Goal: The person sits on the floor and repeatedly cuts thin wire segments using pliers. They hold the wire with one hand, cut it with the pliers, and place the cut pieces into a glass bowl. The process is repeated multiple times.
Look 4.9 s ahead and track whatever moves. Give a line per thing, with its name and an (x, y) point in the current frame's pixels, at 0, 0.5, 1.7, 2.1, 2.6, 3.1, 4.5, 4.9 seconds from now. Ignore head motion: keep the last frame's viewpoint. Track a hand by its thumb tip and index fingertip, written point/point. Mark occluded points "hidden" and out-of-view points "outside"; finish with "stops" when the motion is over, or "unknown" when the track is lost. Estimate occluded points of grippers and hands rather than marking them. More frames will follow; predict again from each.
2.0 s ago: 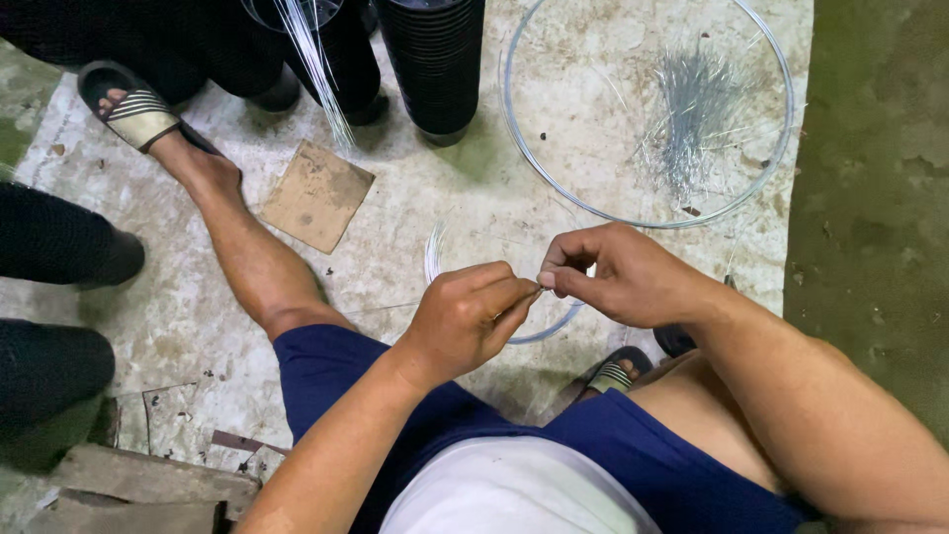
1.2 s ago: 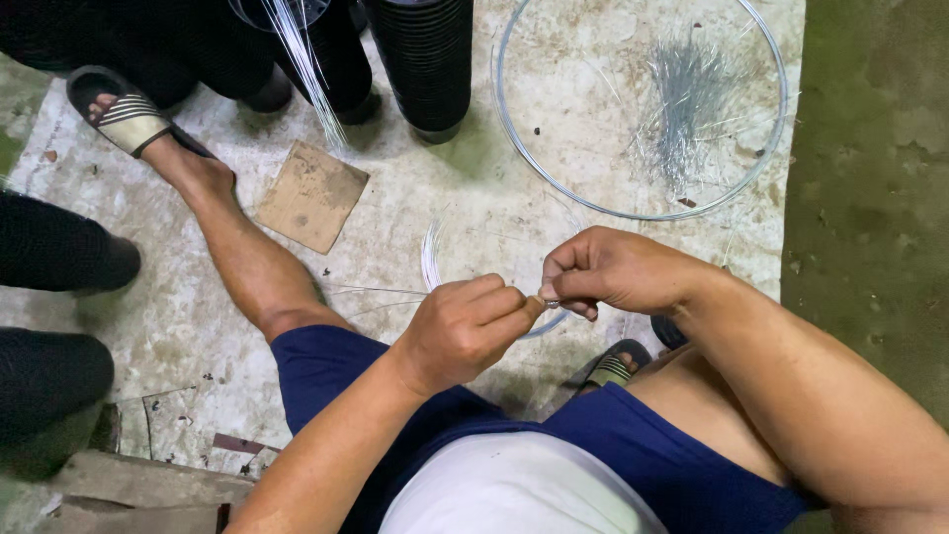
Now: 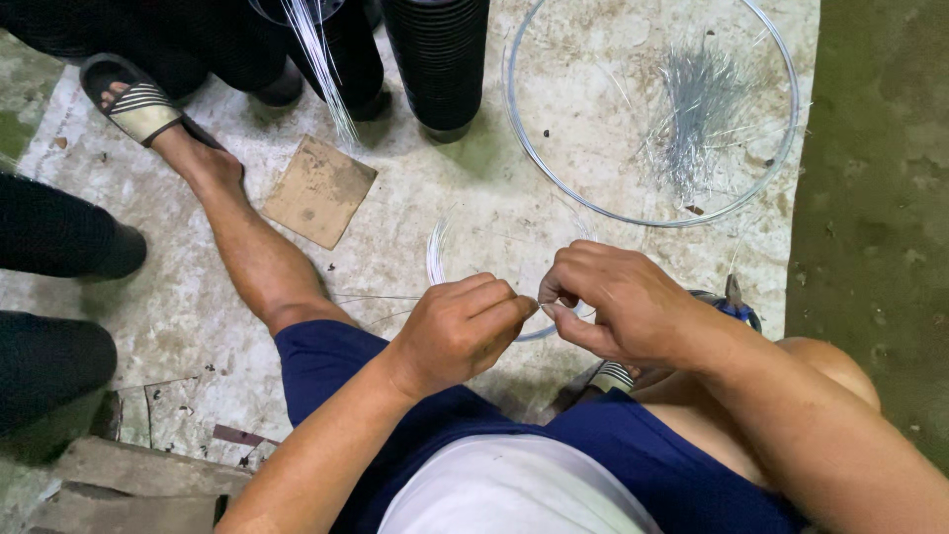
long thin twisted wire strands: (400, 300) (527, 288) (407, 307) (403, 310) (479, 235) (540, 205) (515, 217) (511, 215)
pliers with blue and cream handles: (734, 304) (734, 304) (734, 304) (734, 304) (734, 304) (734, 304) (639, 291) (477, 328)
left hand: (521, 321)/(529, 307) (522, 295)/(522, 304) (526, 331)/(526, 324) (518, 312)/(517, 302) (535, 295)/(523, 272) (557, 275)/(562, 269) (473, 306)/(470, 301) (466, 312)/(467, 307)
right hand: (553, 313)/(555, 302) (550, 309)/(543, 280) (560, 312)/(556, 317) (562, 290)/(549, 291) (567, 270)/(563, 274) (843, 152)/(837, 139) (671, 326)/(671, 319) (539, 352)/(530, 332)

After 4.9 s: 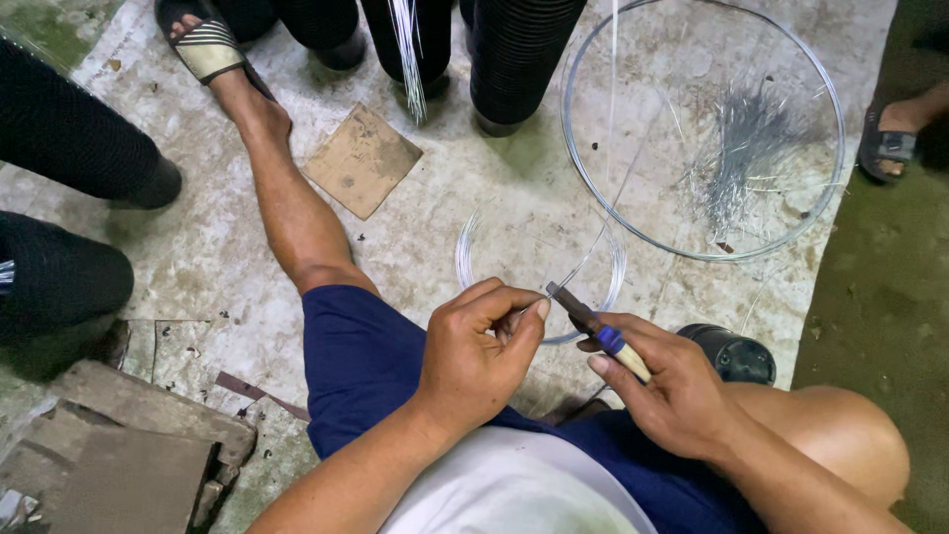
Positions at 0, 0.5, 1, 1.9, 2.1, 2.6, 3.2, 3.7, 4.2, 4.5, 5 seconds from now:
long thin twisted wire strands: (607, 224) (610, 221) (610, 224) (612, 232) (621, 236) (621, 242) (624, 239) (629, 239) stops
left hand: (541, 311)/(540, 306) (545, 307)/(550, 315) (544, 302)/(554, 316) (537, 298)/(547, 307) (539, 300)/(550, 313) (547, 309)/(557, 318) (545, 302)/(544, 283) (544, 304)/(545, 280) (543, 305)/(546, 279) (543, 306)/(546, 279) (539, 304)/(539, 291)

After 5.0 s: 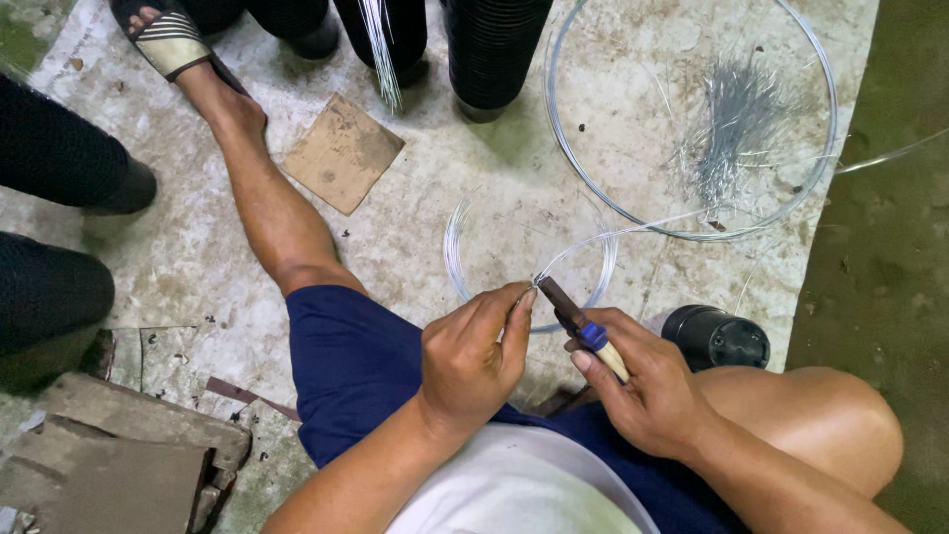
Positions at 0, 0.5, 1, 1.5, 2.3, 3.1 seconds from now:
long thin twisted wire strands: (623, 230) (625, 225) (623, 220) (613, 211) (615, 214) (600, 236)
pliers with blue and cream handles: (584, 331) (586, 332) (594, 335) (590, 333) (598, 341) (602, 342)
left hand: (525, 300)/(524, 287) (535, 302)/(535, 297) (537, 304)/(547, 309) (530, 299)/(545, 310) (541, 312)/(553, 314) (531, 313)/(543, 321)
right hand: (578, 358)/(573, 332) (577, 358)/(577, 327) (586, 362)/(586, 342) (583, 358)/(582, 329) (590, 366)/(588, 338) (597, 364)/(597, 347)

